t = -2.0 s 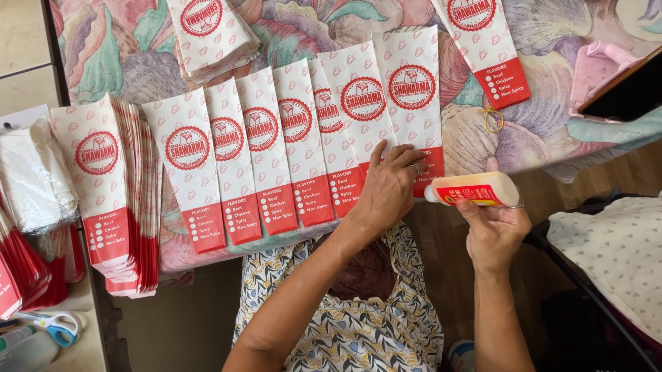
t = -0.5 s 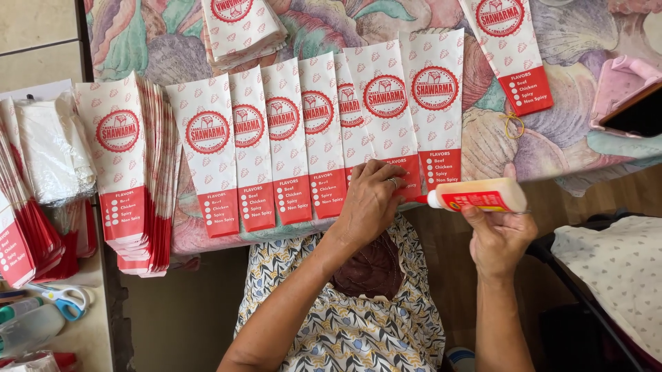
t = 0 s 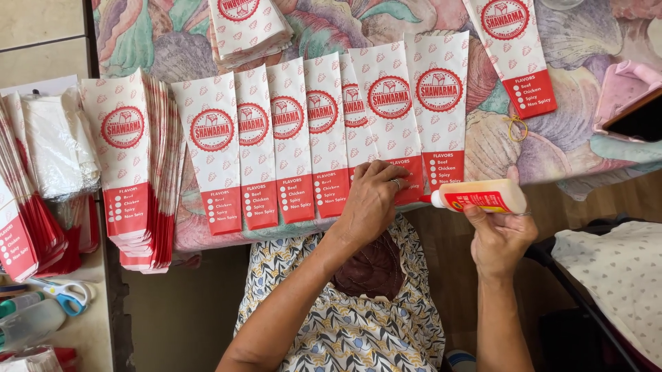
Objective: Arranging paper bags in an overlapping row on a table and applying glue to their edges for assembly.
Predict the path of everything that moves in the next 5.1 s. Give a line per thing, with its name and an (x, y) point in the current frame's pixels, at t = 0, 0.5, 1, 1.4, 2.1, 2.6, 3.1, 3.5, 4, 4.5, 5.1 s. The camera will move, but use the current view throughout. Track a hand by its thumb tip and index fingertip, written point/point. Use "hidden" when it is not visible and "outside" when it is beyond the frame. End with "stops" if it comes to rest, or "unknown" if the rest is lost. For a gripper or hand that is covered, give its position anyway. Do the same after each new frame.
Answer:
white glue bottle with red label: (480, 197) (489, 195) (427, 192) (415, 195) (417, 195) (412, 192) (367, 197) (400, 196) (397, 195) (349, 194) (353, 194)
left hand: (393, 186)/(408, 189) (390, 191)/(403, 184) (358, 210)/(357, 199) (363, 217)/(358, 197) (347, 199)/(359, 197) (325, 209)/(327, 203) (325, 222)/(325, 202) (327, 211)/(326, 200) (308, 202)/(323, 201) (289, 222)/(288, 206) (288, 220)/(286, 207)
right hand: (467, 205)/(501, 177) (481, 203)/(507, 180) (416, 207)/(440, 179) (405, 212)/(423, 188) (408, 210)/(430, 186) (397, 203)/(428, 173) (359, 212)/(372, 186) (388, 208)/(411, 181) (386, 206)/(408, 179) (344, 209)/(357, 182) (348, 209)/(361, 184)

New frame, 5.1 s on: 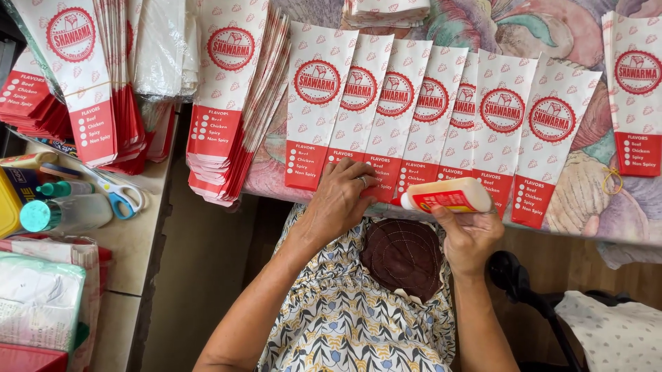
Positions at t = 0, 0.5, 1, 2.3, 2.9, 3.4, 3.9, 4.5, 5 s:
white glue bottle with red label: (447, 196) (411, 192) (448, 194) (372, 180) (400, 174) (326, 167) (364, 174) (390, 179) (599, 228)
left hand: (372, 201)/(376, 188) (359, 185)/(376, 189) (335, 179)/(339, 178) (319, 183)/(333, 182) (297, 181)/(297, 174) (290, 198)/(294, 175) (296, 187)/(298, 174) (274, 181)/(298, 175) (281, 185)/(305, 177)
right hand: (436, 209)/(460, 189) (398, 206)/(419, 186) (434, 203)/(468, 182) (360, 194)/(377, 174) (385, 185)/(408, 163) (313, 187)/(324, 164) (351, 190)/(366, 166) (378, 189)/(399, 168) (627, 232)/(636, 233)

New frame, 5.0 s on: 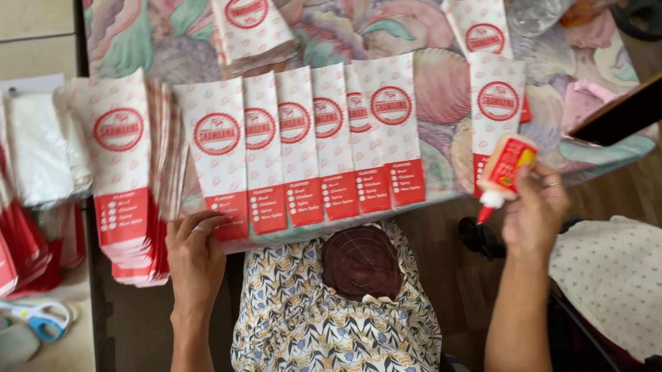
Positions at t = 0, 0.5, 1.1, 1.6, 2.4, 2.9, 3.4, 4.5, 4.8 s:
white glue bottle with red label: (506, 170) (539, 144) (551, 141) stops
red and white shawarma paper bag: (496, 122) (496, 122) (495, 98) (457, 107) (464, 108) stops
left hand: (203, 233)/(224, 218) (321, 204)/(329, 195) (402, 200)/(410, 204) (407, 206)/(415, 208) (462, 184)/(464, 170) (466, 188)/(460, 184) (462, 187)/(459, 186) (446, 178)/(448, 172) (465, 175)/(454, 169)
right hand: (521, 167)/(530, 166) (554, 142)/(573, 136) (501, 143)/(512, 138) (462, 142)/(463, 141) (479, 181)/(479, 174) (487, 179)/(483, 179) (484, 180)/(480, 181) (487, 164)/(493, 168) (486, 166)/(491, 169)

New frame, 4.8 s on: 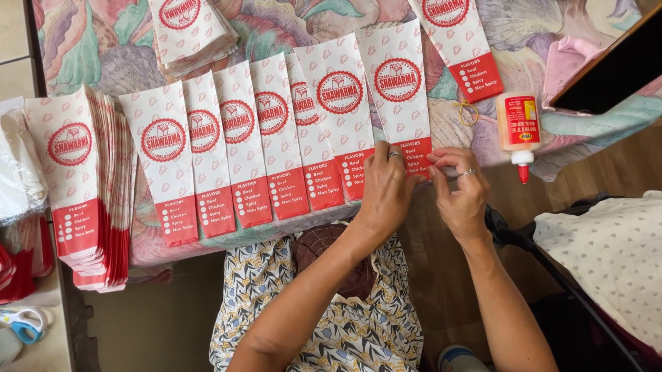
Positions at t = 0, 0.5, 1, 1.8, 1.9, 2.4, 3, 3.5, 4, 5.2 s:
red and white shawarma paper bag: (345, 116) (345, 116) (345, 116) (345, 116) (345, 117) (353, 117) (355, 117) (354, 116) (354, 117) (358, 105)
left hand: (418, 174)/(405, 168) (401, 177)/(400, 169) (404, 178)/(399, 169) (352, 203)/(349, 194) (354, 203)/(349, 193) (357, 199)/(350, 200) (357, 195)/(353, 193) (358, 190)/(352, 185) (353, 187)/(352, 186) (314, 213)/(312, 210)
right hand: (431, 163)/(437, 167) (431, 160)/(440, 162) (435, 160)/(438, 162) (370, 194)/(365, 180) (365, 198)/(356, 185) (373, 195)/(372, 191) (361, 182)/(377, 180) (370, 179)/(376, 180) (367, 179)/(372, 180) (329, 208)/(324, 199)

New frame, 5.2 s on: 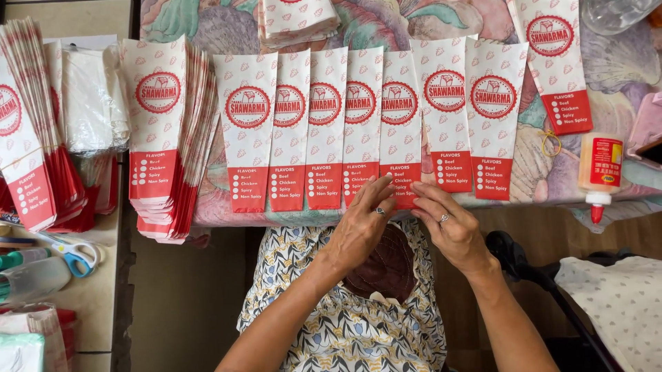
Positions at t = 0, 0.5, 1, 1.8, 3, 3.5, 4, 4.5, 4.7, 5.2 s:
left hand: (395, 210)/(393, 206) (397, 200)/(391, 203) (390, 202)/(391, 194) (386, 202)/(393, 200) (350, 201)/(346, 205) (349, 206)/(348, 198) (350, 198)/(348, 195) (356, 197)/(349, 189) (349, 201)/(349, 193) (340, 200)/(348, 186)
right hand: (411, 208)/(409, 198) (415, 199)/(417, 199) (413, 192)/(419, 192) (411, 192)/(416, 190) (368, 199)/(369, 201) (371, 193)/(371, 193) stops

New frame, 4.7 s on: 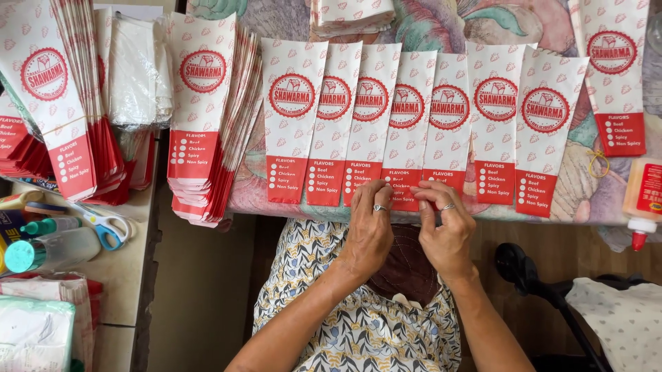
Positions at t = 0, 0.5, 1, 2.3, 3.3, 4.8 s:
red and white shawarma paper bag: (405, 131) (406, 132) (407, 132) (455, 121) stops
left hand: (392, 202)/(393, 194) (382, 200)/(394, 187) (376, 215)/(397, 203) (361, 209)/(362, 208) (362, 201)/(365, 194) (316, 208)/(317, 196)
right hand: (419, 196)/(414, 197) (420, 197)/(416, 197) (423, 199)/(413, 193) (387, 210)/(383, 204) (387, 198)/(385, 191) (334, 209)/(327, 192)

